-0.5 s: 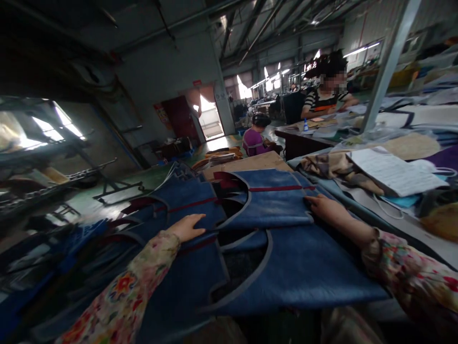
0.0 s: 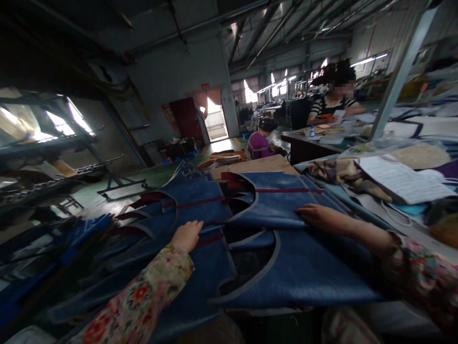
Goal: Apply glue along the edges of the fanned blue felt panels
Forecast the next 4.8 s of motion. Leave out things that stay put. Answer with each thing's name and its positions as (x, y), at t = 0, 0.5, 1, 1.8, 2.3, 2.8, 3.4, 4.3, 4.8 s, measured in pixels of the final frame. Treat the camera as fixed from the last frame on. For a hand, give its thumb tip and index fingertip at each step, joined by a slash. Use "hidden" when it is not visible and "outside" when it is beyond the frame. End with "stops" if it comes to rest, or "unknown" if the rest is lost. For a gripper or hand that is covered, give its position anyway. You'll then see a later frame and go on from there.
blue panel with red stripe: (192, 252) (236, 241) (304, 223) (295, 227) (289, 231) (300, 237) stops
right hand: (303, 215)/(295, 214) (300, 221)/(295, 221) (316, 206)/(309, 209) (313, 207)/(313, 212) (313, 214)/(311, 207) (313, 215)/(320, 204) (316, 215)/(316, 209) stops

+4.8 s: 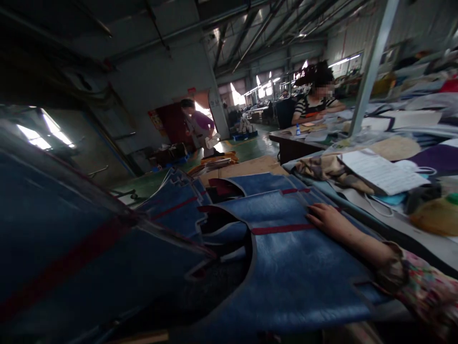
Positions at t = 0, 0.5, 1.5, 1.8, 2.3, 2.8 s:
right hand: (306, 216)/(306, 209) (306, 215)/(305, 209) (306, 215)/(304, 209) (317, 222)/(310, 212) (294, 196)/(294, 195) unknown

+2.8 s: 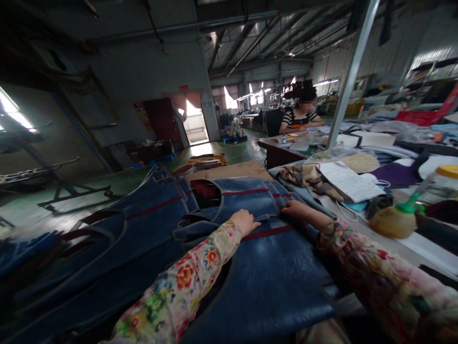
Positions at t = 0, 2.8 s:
left hand: (261, 223)/(251, 220) (241, 252)/(258, 243)

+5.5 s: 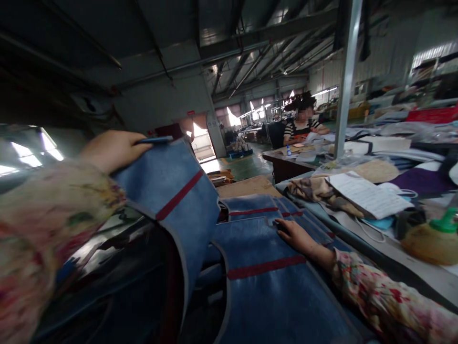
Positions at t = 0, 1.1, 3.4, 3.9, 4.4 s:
blue panel with red stripe: (177, 197) (248, 221) (244, 209) stops
blue panel with red stripe: hidden hidden hidden (243, 262) (249, 271)
left hand: (153, 140)/(142, 137) (243, 260)/(251, 261) unknown

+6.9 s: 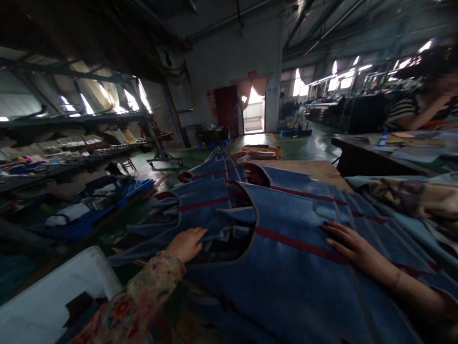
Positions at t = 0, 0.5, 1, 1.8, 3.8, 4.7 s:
blue panel with red stripe: (203, 208) (214, 180) (228, 144) (292, 198) (284, 196) (284, 196)
right hand: (328, 243)/(320, 229) (327, 240)/(319, 227) (327, 240)/(319, 227) (331, 238)/(325, 221) (369, 223)/(355, 210) (285, 219)/(281, 207)

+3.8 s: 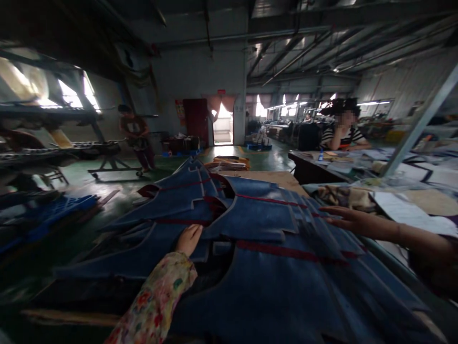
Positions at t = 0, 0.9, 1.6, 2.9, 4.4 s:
blue panel with red stripe: (179, 193) (181, 190) (228, 162) (255, 247) (254, 248)
blue panel with red stripe: hidden hidden hidden (178, 228) (198, 151)
left hand: (201, 226)/(205, 230) (179, 214)/(186, 203) (229, 201)/(243, 193) (215, 278)/(223, 263) (178, 64)/(159, 63)
right hand: (327, 222)/(315, 212) (263, 227)/(258, 216) (268, 214)/(262, 210) (276, 232)/(269, 224) (276, 232)/(268, 225)

